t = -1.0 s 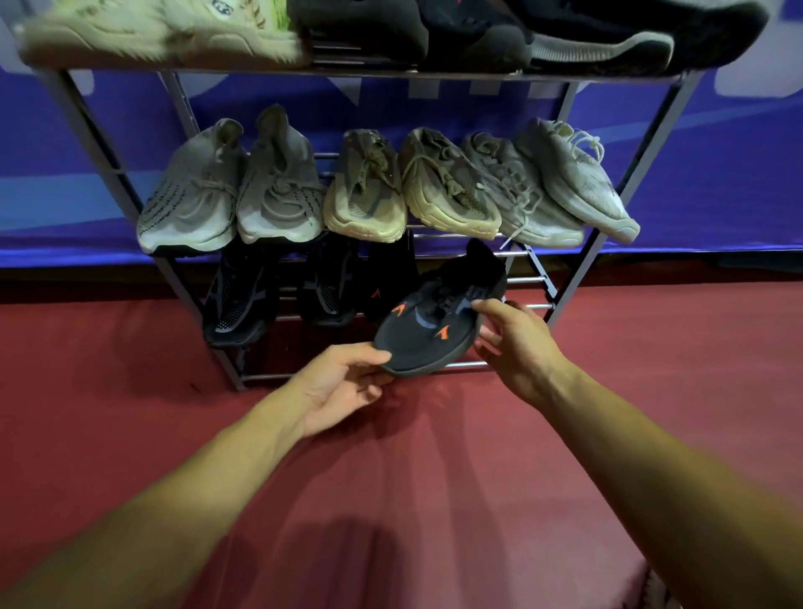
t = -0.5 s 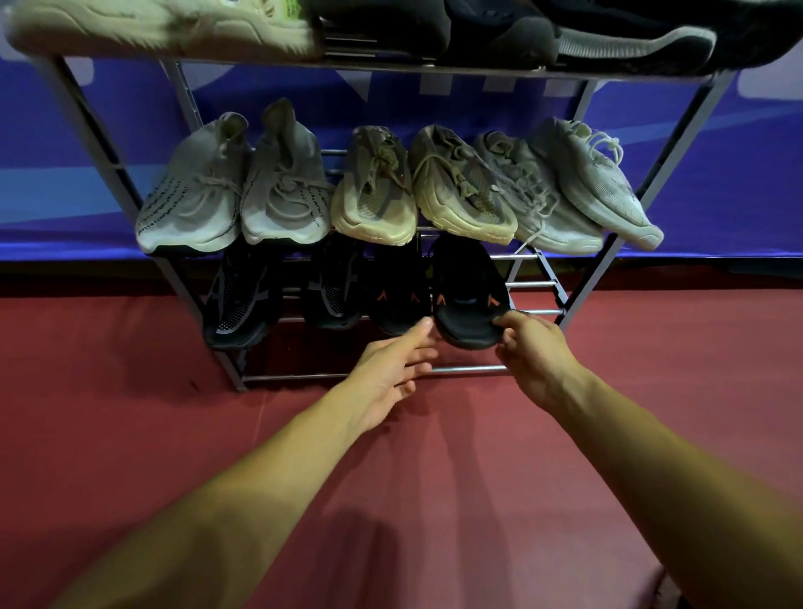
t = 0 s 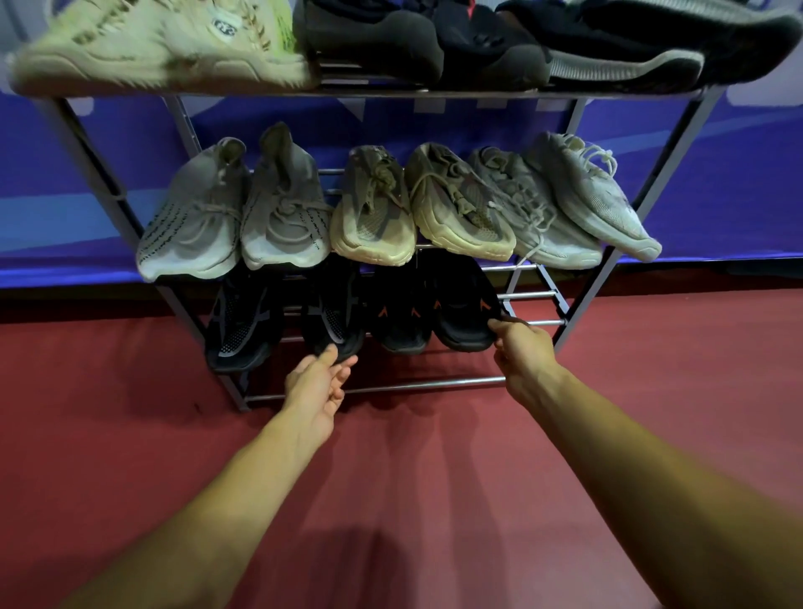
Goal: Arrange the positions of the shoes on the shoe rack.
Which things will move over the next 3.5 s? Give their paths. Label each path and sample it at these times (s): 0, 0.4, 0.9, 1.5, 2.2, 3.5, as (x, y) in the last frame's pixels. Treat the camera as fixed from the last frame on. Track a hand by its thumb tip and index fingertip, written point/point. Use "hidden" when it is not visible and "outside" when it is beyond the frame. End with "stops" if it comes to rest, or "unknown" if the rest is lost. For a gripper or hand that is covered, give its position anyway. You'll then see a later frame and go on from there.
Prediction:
black shoe with orange marks: (463, 305) (469, 300) (462, 309) (488, 311) (488, 311) hidden
beige sneaker with yellowed sole: (374, 207) (374, 207) (374, 207) (374, 207) (375, 200) (395, 195)
beige sneaker with yellowed sole: (457, 203) (457, 203) (457, 203) (457, 203) (457, 194) (475, 176)
left hand: (339, 351)/(341, 352) (326, 350)/(326, 353) (357, 350)/(368, 363) (376, 289)/(384, 287) (374, 246)/(381, 251) (599, 231)/(590, 238)
right hand: (490, 326)/(488, 317) (491, 330)/(494, 318) (487, 335)/(485, 339) (435, 271)/(430, 285) (477, 234)/(459, 254) (634, 229)/(634, 239)

